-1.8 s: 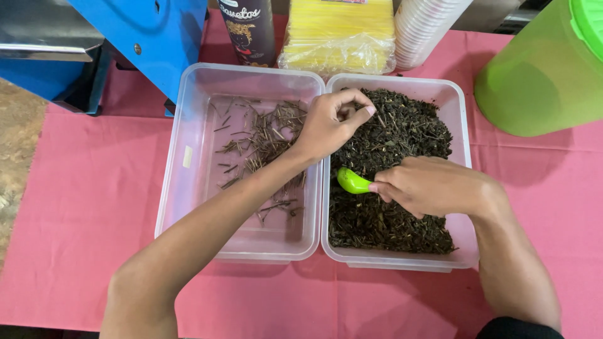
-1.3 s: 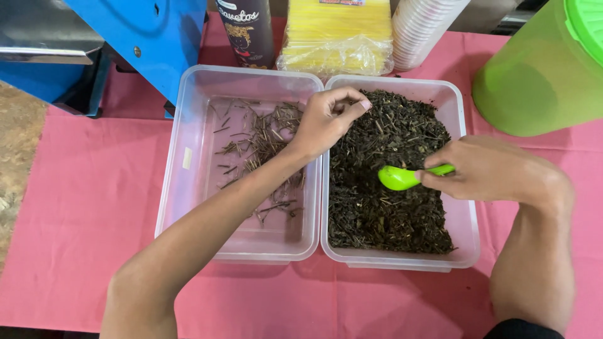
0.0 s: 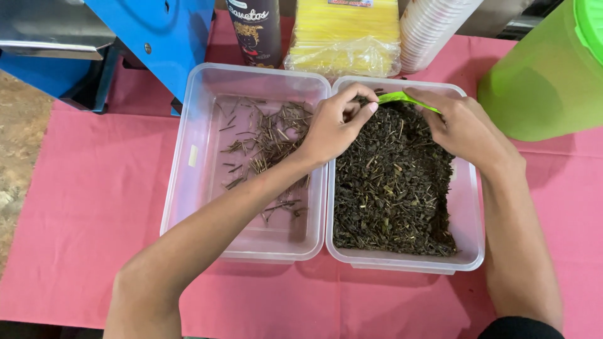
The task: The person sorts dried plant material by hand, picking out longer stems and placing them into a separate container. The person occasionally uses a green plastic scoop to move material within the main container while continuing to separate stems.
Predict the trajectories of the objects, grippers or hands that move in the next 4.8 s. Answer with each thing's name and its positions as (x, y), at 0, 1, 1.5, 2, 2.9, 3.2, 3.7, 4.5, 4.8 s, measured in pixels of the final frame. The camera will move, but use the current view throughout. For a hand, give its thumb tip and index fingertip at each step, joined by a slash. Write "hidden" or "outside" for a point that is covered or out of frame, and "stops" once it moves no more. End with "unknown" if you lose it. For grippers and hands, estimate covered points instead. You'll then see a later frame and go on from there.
green plastic scoop: (399, 97) (421, 110) (438, 100) (438, 105) (452, 94) stops
left hand: (376, 106)/(376, 105) (397, 156)/(405, 144) (393, 135)/(393, 134) (390, 130)/(387, 132) (394, 131)/(391, 126) (387, 130)/(391, 127) (385, 129)/(391, 120) (377, 120)/(381, 110) (374, 117)/(377, 109)
right hand: (425, 113)/(405, 89) (414, 123)/(403, 99) (446, 97)/(457, 105) (432, 103)/(454, 121) (401, 135)/(401, 131) (402, 129)/(399, 126) (456, 138)/(451, 132) (404, 131)/(394, 123) (400, 124)/(398, 118)

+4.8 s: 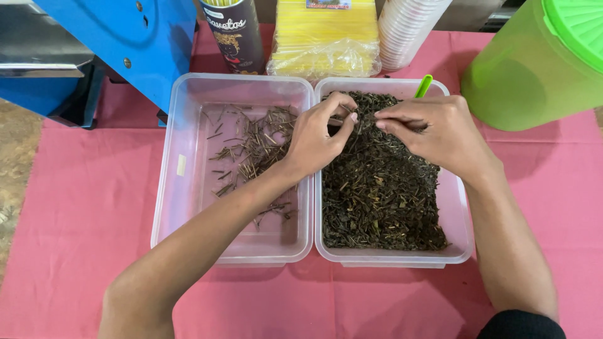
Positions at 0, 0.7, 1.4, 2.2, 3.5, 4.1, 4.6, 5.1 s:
left hand: (354, 117)/(356, 109) (353, 116)/(356, 109) (352, 114)/(355, 107) (353, 116)/(355, 106) (353, 118)/(356, 107) (354, 119)/(357, 109) (353, 119)/(355, 118) (362, 128)/(366, 123)
right hand: (379, 123)/(376, 117) (370, 156)/(365, 138) (375, 123)/(361, 103) (383, 127)/(380, 110) (379, 128)/(373, 120) (381, 135)/(371, 120) (395, 121)/(386, 118) (377, 124)/(371, 123)

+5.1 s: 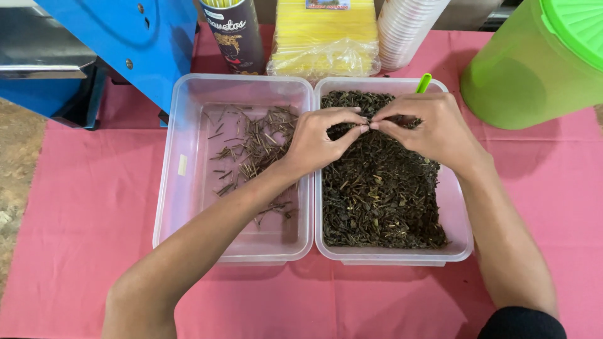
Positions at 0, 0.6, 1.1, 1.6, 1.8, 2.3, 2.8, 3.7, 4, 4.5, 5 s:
left hand: (362, 127)/(365, 123) (359, 125)/(368, 116) (357, 120)/(364, 109) (358, 125)/(361, 113) (358, 125)/(361, 113) (362, 127)/(362, 119) (362, 124)/(363, 119) (370, 135)/(379, 131) (397, 144)/(403, 142) (434, 154)/(456, 160) (369, 105)/(371, 99)
right hand: (376, 123)/(371, 122) (374, 123)/(368, 119) (372, 124)/(363, 120) (375, 123)/(364, 118) (369, 129)/(363, 118) (386, 140)/(396, 136) (386, 121)/(382, 117) (380, 135)/(378, 129) (389, 142)/(388, 135) (383, 131)/(388, 126) (375, 146)/(373, 139)

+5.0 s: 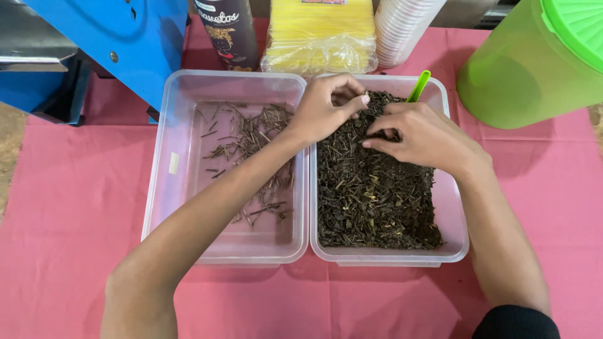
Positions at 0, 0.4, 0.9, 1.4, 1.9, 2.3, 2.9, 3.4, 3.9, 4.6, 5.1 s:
handful of brown dried stems: (257, 139) (257, 139) (257, 139) (257, 139) (257, 139) (257, 139) (257, 139) (257, 139) (257, 139) (257, 139) (249, 154)
left hand: (366, 103)/(368, 97) (362, 105)/(368, 99) (369, 109)/(368, 105) (353, 86)/(353, 80) (353, 83)/(354, 79) (355, 89)/(358, 83) (362, 103)/(363, 90) (359, 98)/(361, 75) (360, 102)/(363, 91) (254, 125)/(256, 113) (229, 141)/(228, 137)
right hand: (371, 145)/(370, 138) (424, 118)/(401, 110) (402, 126)/(382, 120) (356, 126)/(348, 99) (359, 133)/(350, 128) (376, 117)/(360, 112) (377, 105)/(374, 99) (380, 103)/(374, 85) (379, 116)/(373, 108) (268, 125)/(259, 113) (250, 182)/(244, 136)

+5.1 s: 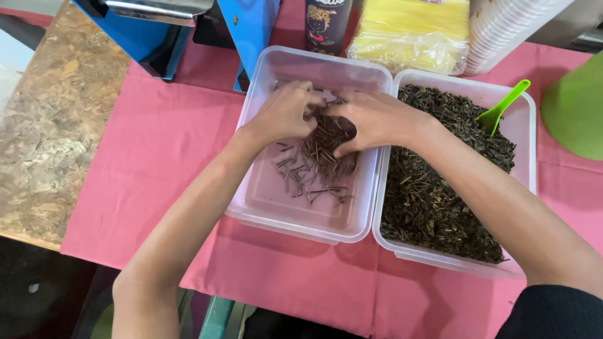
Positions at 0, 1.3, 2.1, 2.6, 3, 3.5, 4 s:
handful of brown dried stems: (325, 137) (329, 140) (335, 113) (349, 103) (344, 103) (319, 106) (327, 109)
left hand: (314, 120)/(314, 116) (319, 160)/(324, 135) (358, 51)/(382, 118) (363, 55)/(381, 123) (364, 52)/(374, 116) (346, 76)/(336, 107) (354, 75)/(343, 117)
right hand: (331, 161)/(330, 118) (343, 148)/(331, 139) (341, 111)/(332, 95) (351, 97)/(342, 84) (366, 91)/(346, 76) (328, 170)/(308, 146) (338, 160)/(321, 150)

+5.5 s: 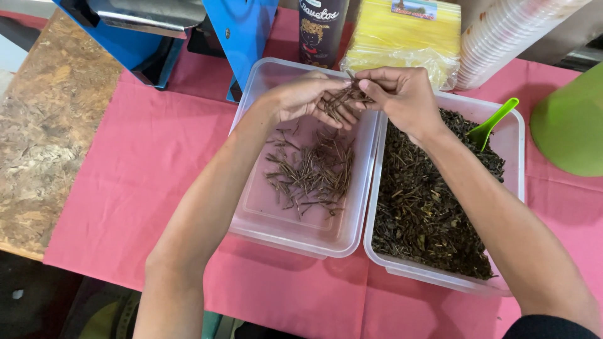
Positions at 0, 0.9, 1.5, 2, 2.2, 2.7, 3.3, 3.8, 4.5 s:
handful of brown dried stems: (339, 100) (319, 124) (315, 162) (307, 161) (317, 150) (311, 169) (307, 158) (310, 160) (307, 176)
left hand: (355, 82)/(359, 108) (323, 122)/(327, 120) (312, 138)/(322, 121) (298, 177)/(300, 154) (302, 155)/(306, 139) (303, 177)/(303, 165) (295, 166)/(295, 156) (297, 156)/(301, 142) (286, 191)/(281, 180)
right hand: (362, 89)/(355, 79) (331, 137)/(325, 132) (326, 165)/(320, 142) (323, 167)/(317, 153) (329, 138)/(322, 125) (322, 191)/(316, 180) (313, 167)/(314, 151) (337, 122)/(334, 104) (314, 193)/(313, 170)

